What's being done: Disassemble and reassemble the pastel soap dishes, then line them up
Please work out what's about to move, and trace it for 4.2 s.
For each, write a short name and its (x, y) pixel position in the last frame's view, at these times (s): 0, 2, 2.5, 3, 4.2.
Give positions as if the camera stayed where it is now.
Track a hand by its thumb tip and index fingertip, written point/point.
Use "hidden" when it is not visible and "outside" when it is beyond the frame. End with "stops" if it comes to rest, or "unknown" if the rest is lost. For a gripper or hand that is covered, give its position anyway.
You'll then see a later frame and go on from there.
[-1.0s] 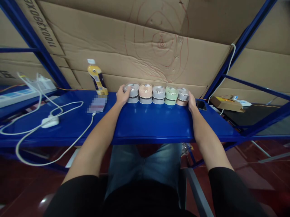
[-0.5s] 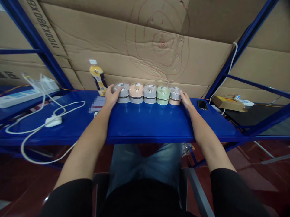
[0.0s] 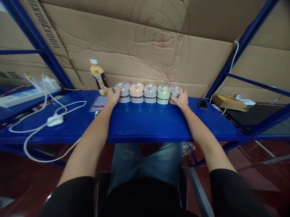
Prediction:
gray soap dish with clear lid: (175, 92) (142, 105) (152, 111) (153, 112) (155, 115)
left hand: (121, 87)/(116, 88) (143, 109)/(140, 108) (155, 119)/(152, 101) (153, 123)/(153, 102) (155, 126)/(154, 104)
right hand: (170, 98)/(177, 89) (169, 115)/(168, 105) (157, 116)/(153, 102) (153, 119)/(149, 105) (154, 124)/(155, 108)

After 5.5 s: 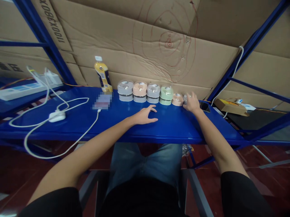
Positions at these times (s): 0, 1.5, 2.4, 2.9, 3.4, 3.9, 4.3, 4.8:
peach soap dish with clear lid: (178, 99) (156, 112) (157, 111) (157, 112) (177, 110) (178, 99) (180, 99) (180, 99)
green soap dish with clear lid: (167, 92) (167, 92) (167, 92) (167, 92) (167, 92) (167, 92) (165, 92) (159, 103)
left hand: (158, 120)/(158, 107) (152, 119)/(156, 112) (157, 118)/(153, 102) (157, 122)/(154, 104) (153, 116)/(152, 107) (152, 115)/(152, 108) (153, 116)/(152, 108) (151, 110)/(150, 98)
right hand: (184, 105)/(185, 95) (163, 107)/(166, 102) (161, 112)/(159, 100) (154, 121)/(152, 105) (174, 117)/(179, 106) (175, 98)/(178, 97) (161, 95)/(170, 90) (165, 108)/(161, 96)

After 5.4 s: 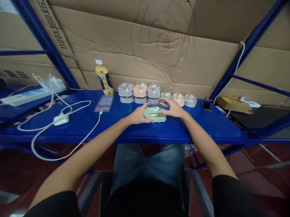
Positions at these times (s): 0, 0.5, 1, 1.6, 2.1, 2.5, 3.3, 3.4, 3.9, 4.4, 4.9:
green soap dish with clear lid: (154, 113) (149, 106) (154, 111) (155, 113) (156, 112) (155, 114) (191, 94) (190, 94) (193, 95) stops
green soap dish with clear lid: (167, 96) (167, 96) (167, 96) (167, 96) (167, 96) (167, 96) (167, 96) (167, 96) (163, 100) (158, 112) (154, 115)
left hand: (153, 122)/(154, 106) (147, 110)/(145, 110) (154, 118)/(151, 102) (155, 123)/(154, 102) (156, 123)/(153, 99) (154, 124)/(153, 102) (152, 117)/(150, 102) (152, 117)/(150, 102) (152, 117)/(151, 104) (155, 121)/(152, 102) (154, 122)/(153, 105)
right hand: (158, 113)/(157, 100) (166, 107)/(165, 99) (160, 114)/(157, 100) (155, 120)/(149, 106) (155, 119)/(149, 106) (158, 124)/(152, 106) (187, 95)/(197, 93) (188, 93)/(198, 92) (162, 105)/(165, 96) (157, 113)/(161, 102) (160, 108)/(161, 101)

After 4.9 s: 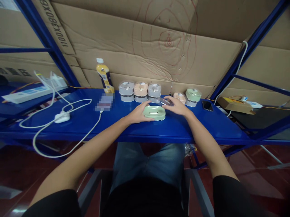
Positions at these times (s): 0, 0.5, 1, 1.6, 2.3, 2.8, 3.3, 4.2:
green soap dish with clear lid: (154, 113) (148, 104) (154, 110) (156, 112) (156, 112) (162, 112) (166, 98) (167, 97)
left hand: (154, 121)/(154, 104) (147, 109)/(144, 108) (154, 117)/(151, 102) (155, 123)/(154, 101) (156, 124)/(155, 101) (152, 115)/(151, 102) (152, 114)/(152, 105) (144, 96)/(148, 97)
right hand: (161, 108)/(161, 100) (166, 110)/(169, 103) (162, 110)/(161, 97) (154, 118)/(151, 104) (155, 120)/(150, 106) (162, 121)/(163, 105) (167, 100)/(170, 97) (160, 91)/(161, 81)

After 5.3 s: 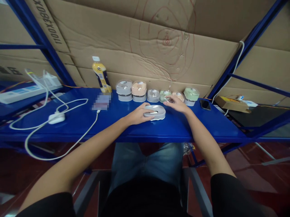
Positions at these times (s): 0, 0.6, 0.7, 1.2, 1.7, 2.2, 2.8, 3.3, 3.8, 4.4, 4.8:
gray soap dish with clear lid: (155, 112) (148, 105) (151, 107) (153, 110) (152, 109) (178, 90) (177, 92) (177, 91) (180, 92) stops
peach soap dish with clear lid: (139, 89) (139, 89) (139, 89) (139, 89) (139, 89) (139, 88) (139, 88) (145, 90) (153, 109) (151, 110) (154, 111)
left hand: (154, 118)/(155, 113) (147, 108)/(145, 102) (151, 113)/(147, 100) (154, 120)/(151, 99) (151, 115)/(148, 99) (147, 105)/(148, 94) (147, 96)/(148, 87) (146, 98)/(152, 90) (148, 116)/(153, 105) (151, 119)/(150, 100) (151, 117)/(155, 108)
right hand: (162, 104)/(164, 99) (162, 107)/(162, 96) (161, 110)/(159, 96) (153, 120)/(147, 105) (154, 119)/(150, 103) (174, 92)/(182, 86) (174, 92)/(180, 90) (168, 89)/(173, 85) (153, 116)/(152, 101) (151, 119)/(148, 103) (163, 99)/(164, 94)

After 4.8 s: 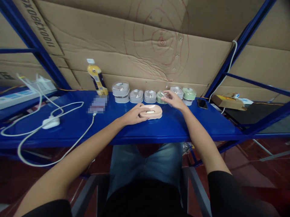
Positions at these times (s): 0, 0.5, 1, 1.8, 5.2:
peach soap dish with clear lid: (151, 112) (143, 105) (150, 109) (149, 111) (162, 92)
left hand: (149, 118)/(152, 108) (142, 109)/(141, 107) (151, 117)/(146, 100) (148, 120)/(147, 101) (144, 107)/(142, 97)
right hand: (159, 99)/(161, 94) (160, 100)/(162, 96) (153, 116)/(149, 103) (152, 121)/(145, 105) (158, 88)/(164, 87)

